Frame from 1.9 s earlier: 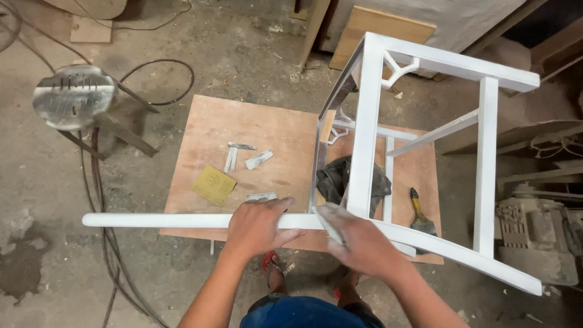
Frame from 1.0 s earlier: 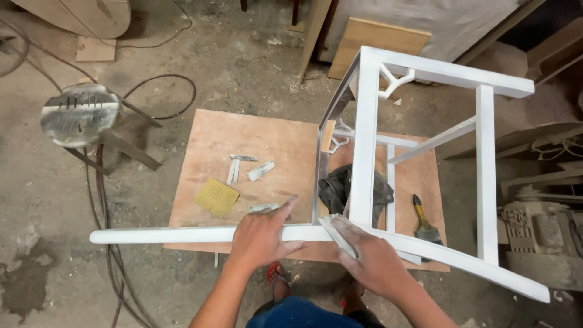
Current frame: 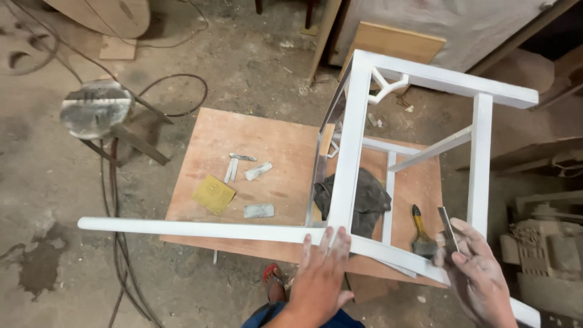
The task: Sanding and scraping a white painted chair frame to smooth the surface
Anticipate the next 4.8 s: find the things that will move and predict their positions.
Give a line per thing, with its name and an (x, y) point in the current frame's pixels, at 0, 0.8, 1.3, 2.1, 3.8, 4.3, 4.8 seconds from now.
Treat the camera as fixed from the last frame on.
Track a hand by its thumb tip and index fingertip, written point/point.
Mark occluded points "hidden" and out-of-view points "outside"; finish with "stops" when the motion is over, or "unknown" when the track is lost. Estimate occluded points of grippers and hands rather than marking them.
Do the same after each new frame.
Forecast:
flat grey sandpaper pad: (448, 232) (413, 219) (412, 217) hidden (372, 77) (357, 61) (344, 107)
left hand: (357, 298)/(351, 237) (370, 225)/(357, 210) (435, 260)/(428, 204) (359, 213)/(351, 212) (362, 73)/(373, 81) (362, 63)/(356, 56) (356, 96)/(337, 99)
right hand: (455, 258)/(452, 221) (414, 226)/(419, 205) (402, 231)/(416, 211) (405, 248)/(419, 221) unknown

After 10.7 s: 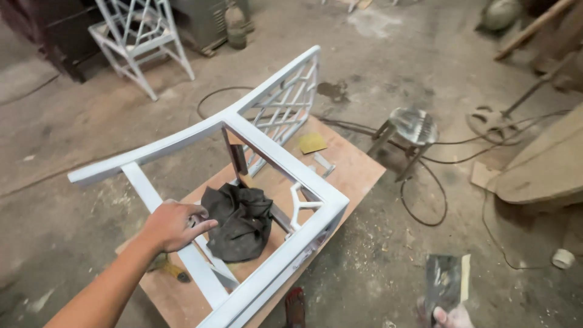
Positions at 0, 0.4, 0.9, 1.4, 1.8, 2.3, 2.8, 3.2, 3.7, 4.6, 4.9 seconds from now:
wide metal scraper with wooden grip: (446, 284) (408, 154) (315, 153) (320, 171) (324, 171) (327, 171) (359, 186) (353, 176) (355, 178) (357, 179) (339, 168)
left hand: (216, 221)/(204, 222) (241, 226)/(233, 216) (305, 252)/(269, 256) (307, 250)/(270, 262) stops
right hand: (436, 300)/(433, 275) (405, 185)/(394, 182) (328, 180)/(320, 171) (327, 195)/(314, 185) (329, 196)/(328, 190) (332, 196)/(322, 190) (344, 202)/(332, 194) (339, 195)/(335, 193) (340, 194)/(334, 193) (340, 195)/(335, 194) (334, 193)/(329, 191)

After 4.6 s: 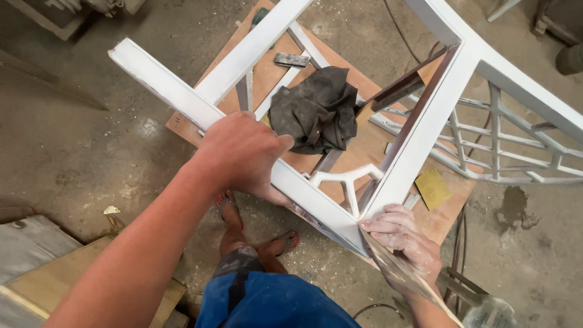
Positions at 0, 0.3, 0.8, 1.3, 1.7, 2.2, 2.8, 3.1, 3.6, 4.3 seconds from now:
wide metal scraper with wooden grip: (405, 276) (416, 240) (413, 215) (409, 188) (409, 194) (411, 198) (418, 194) (415, 252) (396, 273) (389, 277)
right hand: (372, 248)/(371, 239) (372, 235)/(374, 227) (378, 230)/(384, 245) (376, 220)/(378, 225) (376, 221)/(375, 220) (385, 228)/(375, 220) (381, 224)/(390, 240) (371, 238)/(371, 230) (361, 243)/(368, 234) (375, 248)/(374, 233)

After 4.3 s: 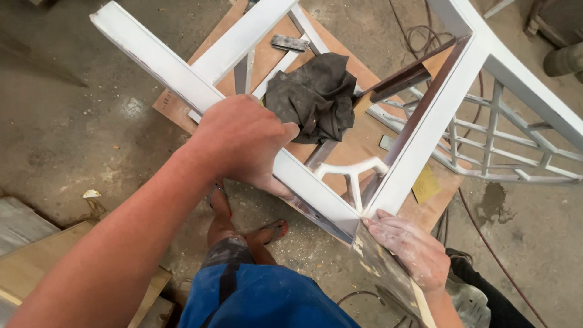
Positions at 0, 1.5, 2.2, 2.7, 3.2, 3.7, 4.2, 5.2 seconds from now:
wide metal scraper with wooden grip: (390, 273) (378, 262) (401, 265) (401, 267) (412, 257) (419, 198) (406, 199) (421, 238)
right hand: (376, 244)/(376, 228) (370, 242)/(372, 228) (369, 234)/(373, 230) (366, 236)/(372, 229) (371, 237)/(381, 233) (385, 230)/(382, 219) (382, 229)/(383, 209) (375, 237)/(379, 226)

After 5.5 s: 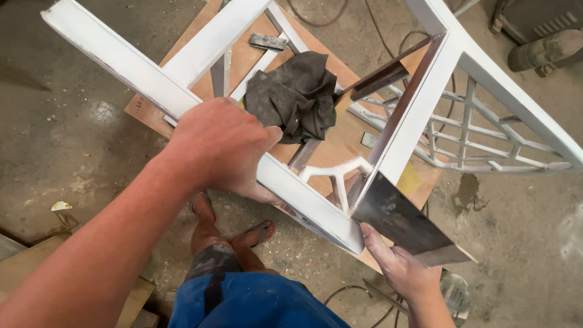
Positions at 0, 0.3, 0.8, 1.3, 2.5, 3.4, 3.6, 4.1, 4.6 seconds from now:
wide metal scraper with wooden grip: (407, 221) (409, 224) (468, 229) (364, 219) hidden (436, 228) stops
narrow folded sandpaper strip: hidden hidden (375, 202) (375, 202) (391, 218) (311, 211) (309, 210) (307, 211) (311, 216)
left hand: (278, 208)/(248, 153) (278, 207)/(247, 154) (329, 249)/(365, 224) (345, 193)/(345, 160) (456, 237)/(459, 211) (345, 216)/(331, 207) (340, 216)/(327, 208) (318, 213)/(324, 211) (312, 208)/(323, 211)
right hand: (365, 231)/(374, 230) (363, 234)/(370, 223) (428, 234)/(420, 243) (362, 240)/(364, 242) (455, 250)/(444, 238) (358, 100)/(380, 79) (358, 99)/(380, 81) (358, 101)/(379, 85) (359, 101)/(380, 88)

